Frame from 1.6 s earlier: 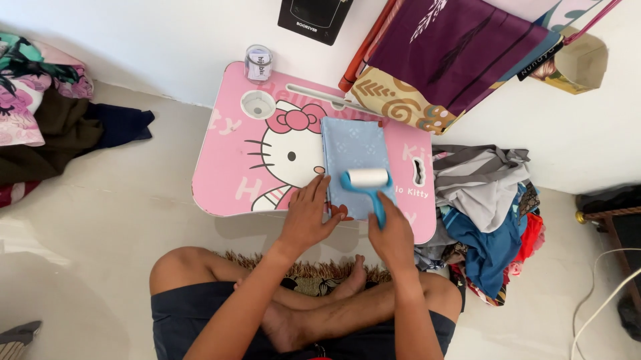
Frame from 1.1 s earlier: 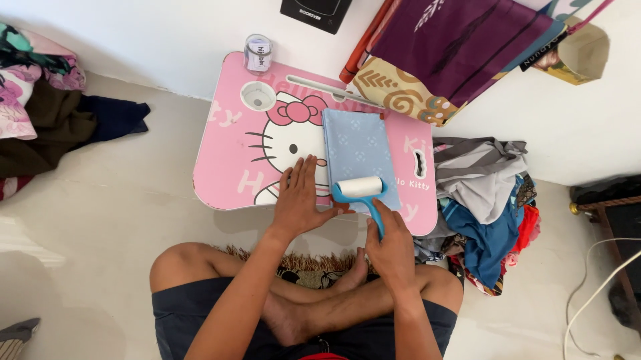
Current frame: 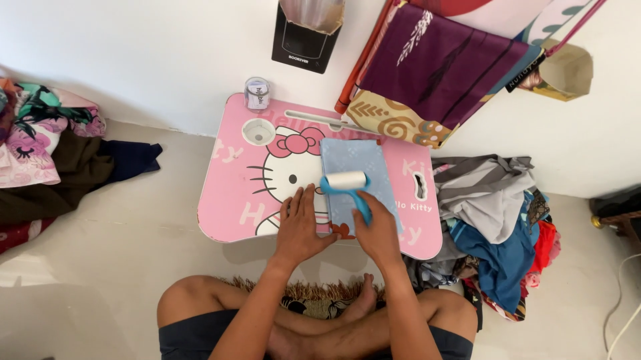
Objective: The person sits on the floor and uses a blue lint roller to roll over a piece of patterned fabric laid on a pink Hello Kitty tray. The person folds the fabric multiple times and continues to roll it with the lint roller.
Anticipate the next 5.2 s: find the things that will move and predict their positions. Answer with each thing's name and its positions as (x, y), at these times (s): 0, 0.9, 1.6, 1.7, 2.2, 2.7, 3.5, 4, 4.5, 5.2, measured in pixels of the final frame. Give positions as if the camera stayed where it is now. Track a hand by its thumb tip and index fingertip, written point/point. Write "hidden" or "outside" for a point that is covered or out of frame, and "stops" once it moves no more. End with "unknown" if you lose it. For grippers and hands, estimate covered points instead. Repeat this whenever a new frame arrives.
blue lint roller: (351, 190) (333, 143) (370, 206) (355, 203) (409, 205) (360, 177) (360, 163) (363, 152) (391, 153) (381, 169)
left hand: (340, 237)/(312, 187) (341, 232)/(312, 185) (329, 212)/(309, 185) (326, 208)/(308, 184) (341, 217)/(325, 185) (338, 218)/(329, 196) stops
right hand: (355, 212)/(358, 194) (340, 165)/(338, 148) (393, 214)/(386, 200) (378, 208)/(369, 197) (435, 213)/(427, 202) (384, 183)/(376, 170) (384, 165)/(374, 155) (384, 157)/(377, 145) (409, 160)/(405, 146) (394, 193)/(394, 171)

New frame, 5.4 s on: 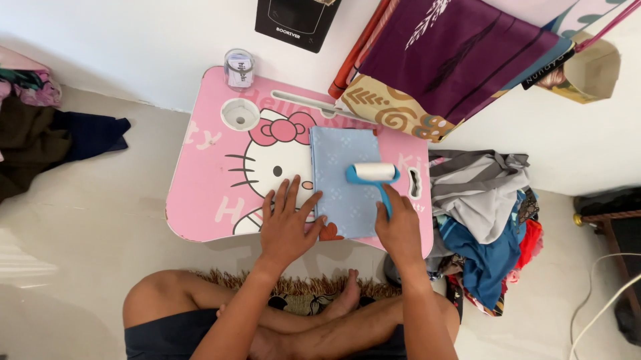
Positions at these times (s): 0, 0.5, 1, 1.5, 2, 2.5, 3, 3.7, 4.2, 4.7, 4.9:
blue lint roller: (377, 182) (369, 147) (329, 133) (370, 242) (367, 156) (379, 207) (417, 237) (558, 94) (569, 94) stops
folded blue floral patterned fabric: (348, 181) (348, 181) (348, 181) (348, 181) (348, 181) (348, 181) (348, 181) (348, 181) (348, 181) (348, 204) (348, 220)
left hand: (325, 216)/(319, 193) (325, 219)/(319, 196) (325, 218)/(318, 194) (318, 214)/(305, 186) (335, 226)/(318, 189) (333, 225)/(314, 188) (325, 229)/(309, 189) (316, 224)/(296, 188) (327, 241)/(338, 227) (334, 270)/(342, 227) (313, 239)/(330, 211)
right hand: (380, 206)/(382, 187) (374, 170)/(378, 151) (334, 157)/(337, 138) (384, 276)/(387, 251) (376, 181)/(378, 162) (390, 241)/(393, 219) (442, 276)/(448, 253) (578, 125)/(601, 110) (451, 202)/(474, 185) (347, 254)/(343, 241) (374, 276)/(364, 263)

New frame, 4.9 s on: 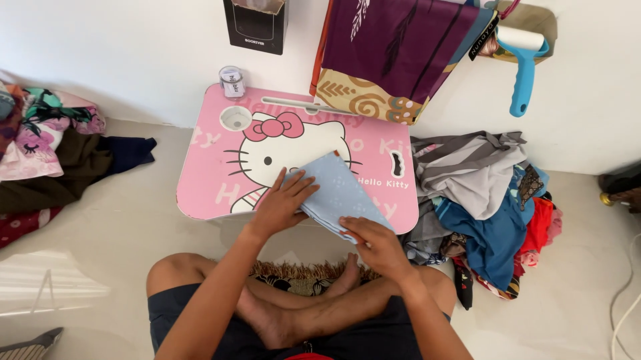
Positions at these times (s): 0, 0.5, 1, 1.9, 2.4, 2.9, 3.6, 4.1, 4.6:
blue lint roller: (524, 55) (524, 55) (524, 55) (524, 55) (508, 61) (531, 84) (366, 177) (388, 154) (340, 151)
folded blue floral patterned fabric: (337, 196) (345, 195) (329, 171) stops
left hand: (305, 216)/(316, 187) (297, 183)/(290, 174) (299, 176)/(288, 148) (291, 184)/(282, 160) (268, 178)/(270, 170) (296, 182)/(285, 163) (298, 192)/(284, 162) (296, 191)/(283, 163) (294, 178)/(281, 159)
right hand: (354, 236)/(340, 222) (406, 186)/(409, 181) (363, 166)/(370, 150) (398, 193)/(399, 188) (508, 82)/(546, 70) (522, 107)/(549, 91) (365, 191)/(370, 177) (398, 163)/(397, 146) (351, 155)/(346, 142)

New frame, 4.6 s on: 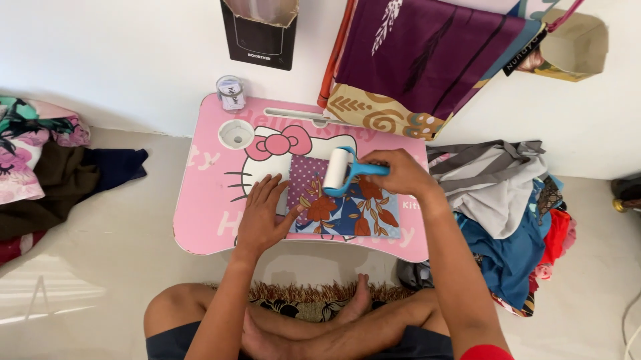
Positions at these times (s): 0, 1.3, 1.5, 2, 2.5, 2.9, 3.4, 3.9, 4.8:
blue lint roller: (351, 169) (347, 204) (313, 201) (388, 209) (408, 229) (393, 192) (395, 212) (372, 219) (368, 240)
left hand: (304, 207)/(288, 183) (271, 188)/(275, 178) (264, 185)/(270, 176) (293, 207)/(290, 182) (310, 225)/(301, 197) (312, 228)/(302, 194) (309, 229)/(300, 193) (308, 232)/(298, 192) (301, 213)/(293, 194)
right hand: (367, 180)/(361, 165) (367, 220)/(358, 207) (333, 214)/(321, 202) (410, 225)/(399, 209) (418, 256)/(419, 236) (394, 214)/(400, 199) (397, 240)/(404, 221) (374, 243)/(381, 226) (366, 271)/(375, 249)

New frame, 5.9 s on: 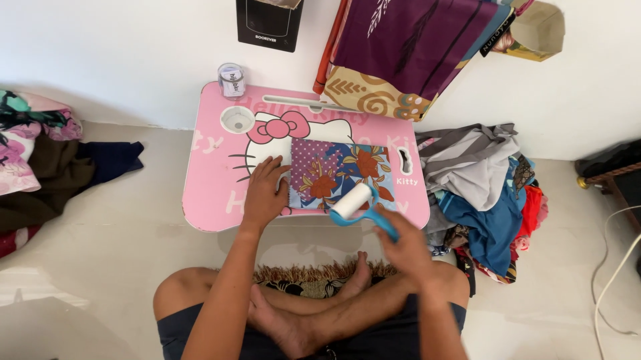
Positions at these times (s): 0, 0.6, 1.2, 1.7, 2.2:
blue lint roller: (363, 210) (356, 190) (364, 161) (313, 146) (397, 158)
left hand: (284, 181)/(290, 169) (279, 174)/(286, 164) (292, 176)/(292, 165) (284, 167)/(283, 155) (285, 168)/(284, 159)
right hand: (376, 229)/(375, 209) (375, 200)/(369, 187) (383, 169)/(376, 156) (331, 151)/(321, 142) (416, 163)/(407, 154)

